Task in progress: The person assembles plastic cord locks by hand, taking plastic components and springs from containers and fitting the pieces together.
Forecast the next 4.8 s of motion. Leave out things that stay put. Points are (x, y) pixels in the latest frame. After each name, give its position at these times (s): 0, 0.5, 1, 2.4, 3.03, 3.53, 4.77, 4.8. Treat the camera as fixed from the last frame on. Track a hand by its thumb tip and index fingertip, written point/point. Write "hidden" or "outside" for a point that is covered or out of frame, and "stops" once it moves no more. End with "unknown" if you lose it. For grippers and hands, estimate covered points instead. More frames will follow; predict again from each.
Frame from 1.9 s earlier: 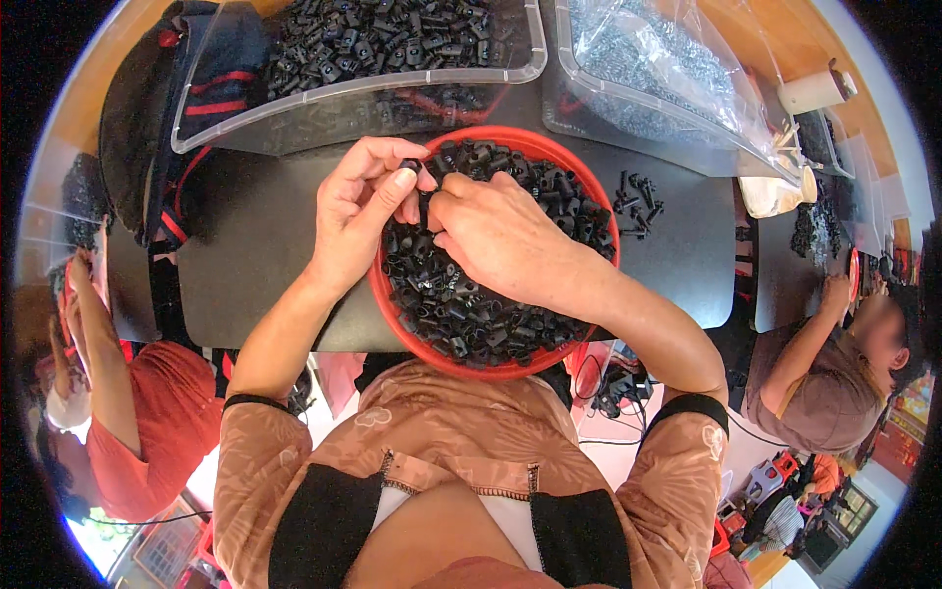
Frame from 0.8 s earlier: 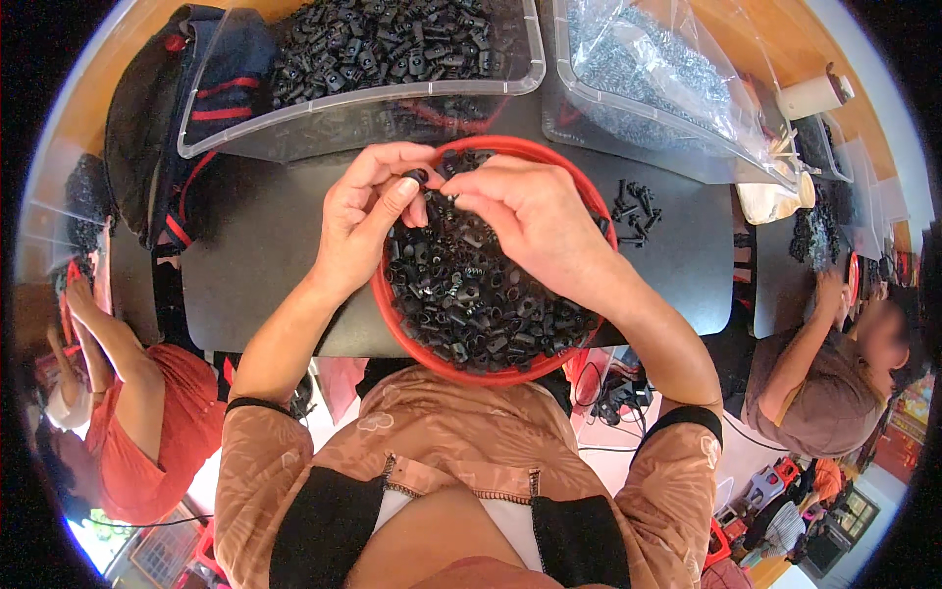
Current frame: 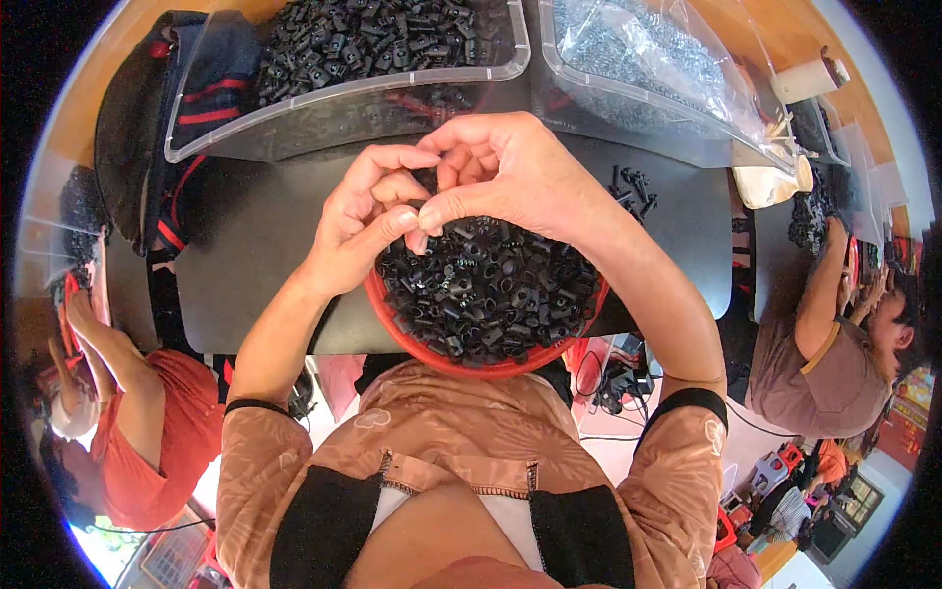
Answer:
black plastic cord lock body: (417, 205) (403, 177) (411, 178) (417, 187) (420, 187) (426, 194) (432, 207) (432, 207)
black plastic cord lock plunger: hidden hidden hidden hidden (445, 177) (440, 198) hidden hidden
left hand: (414, 207)/(426, 159) (396, 181)/(409, 166) (407, 182)/(414, 171) (412, 186)/(423, 175) (420, 191)/(427, 166) (422, 199)/(424, 186) (427, 211)/(425, 202) (428, 211)/(426, 201)
right hand: (432, 206)/(422, 170) (516, 206)/(508, 203) (504, 215)/(502, 209) (506, 212)/(507, 201) (470, 185)/(451, 162) (458, 193)/(444, 179) (450, 210)/(446, 209) (450, 211)/(447, 210)

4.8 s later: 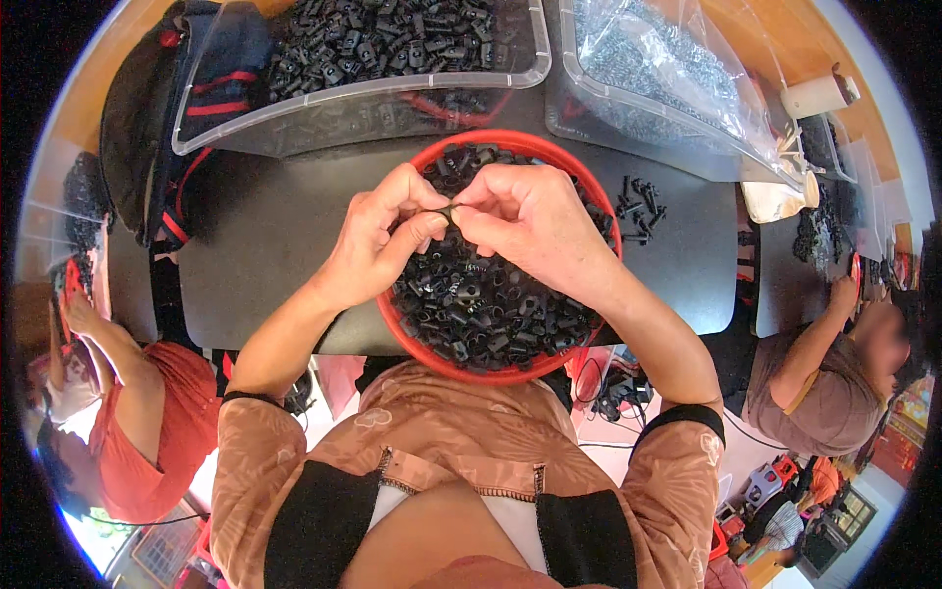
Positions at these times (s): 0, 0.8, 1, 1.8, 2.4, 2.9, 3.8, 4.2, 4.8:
left hand: (439, 216)/(437, 206) (429, 203)/(427, 185) (454, 235)/(466, 217) (464, 249)/(469, 230) (440, 212)/(452, 200) (441, 219)/(450, 205) (441, 224)/(454, 200) (442, 224)/(449, 199) (436, 211)/(447, 175)
right hand: (461, 217)/(458, 216) (465, 149)/(468, 132) (487, 123)/(492, 109) (502, 226)/(507, 219) (484, 226)/(485, 212) (462, 224)/(461, 218) (466, 219)/(465, 223) (469, 218)/(470, 217) (487, 204)/(490, 198)

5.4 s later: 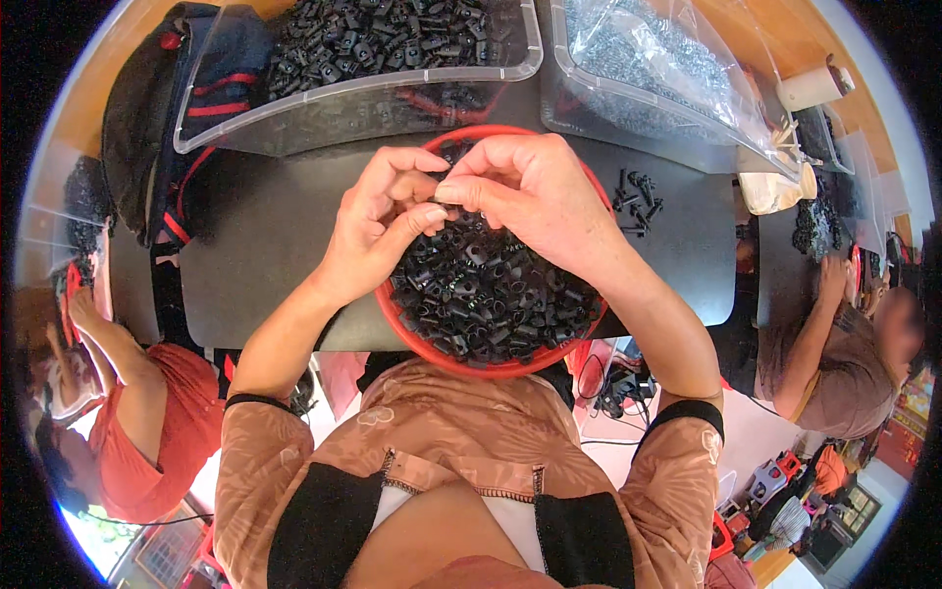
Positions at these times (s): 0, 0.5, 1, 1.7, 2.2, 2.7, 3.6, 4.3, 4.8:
black plastic cord lock body: (440, 205) (437, 197) (438, 194) (439, 196) (413, 174) (386, 151) (389, 149) (398, 156) (407, 165)
left hand: (435, 208)/(432, 163) (435, 206)/(432, 157) (435, 201)/(431, 156) (435, 203)/(432, 156) (431, 196)/(424, 148) (389, 160)/(396, 139) (391, 160)/(399, 139) (399, 167)/(406, 145) (408, 174)/(412, 150)
right hand: (452, 191)/(456, 196) (446, 181)/(445, 188) (468, 178)/(460, 161) (463, 192)/(449, 147) (457, 231)/(418, 171) (499, 182)/(477, 164) (481, 192)/(478, 185) (463, 193)/(465, 186) (452, 163)/(430, 146)

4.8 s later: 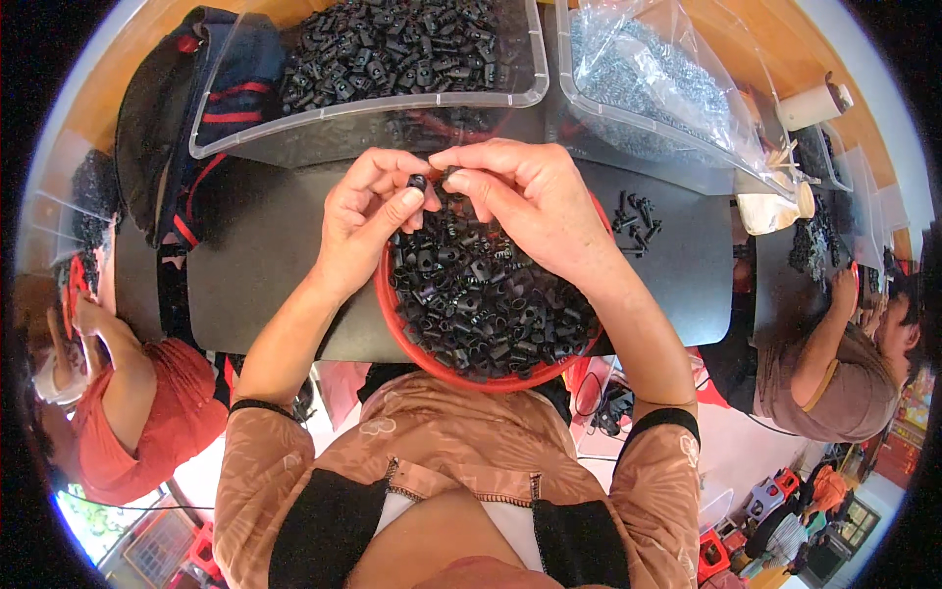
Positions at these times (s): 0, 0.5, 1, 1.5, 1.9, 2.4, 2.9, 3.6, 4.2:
black plastic cord lock body: (417, 183) (422, 181) (424, 188) (432, 201) (434, 202) (437, 205) (438, 206) (437, 211) (433, 213)
black plastic cord lock plunger: (450, 177) (436, 185) (437, 188) (445, 201) (447, 203) (448, 206) hidden hidden hidden
left hand: (418, 192)/(422, 169) (420, 191)/(419, 161) (423, 193)/(426, 177) (431, 207)/(435, 196) (431, 205)/(436, 195) (433, 209)/(436, 197) (433, 209)/(437, 198) (430, 211)/(431, 203) (422, 216)/(425, 206)
right hand: (460, 183)/(439, 166) (454, 185)/(441, 141) (462, 190)/(451, 138) (465, 204)/(451, 143) (466, 207)/(456, 152) (460, 208)/(455, 155) (459, 214)/(462, 228) (450, 211)/(448, 222) (448, 213)/(452, 220)

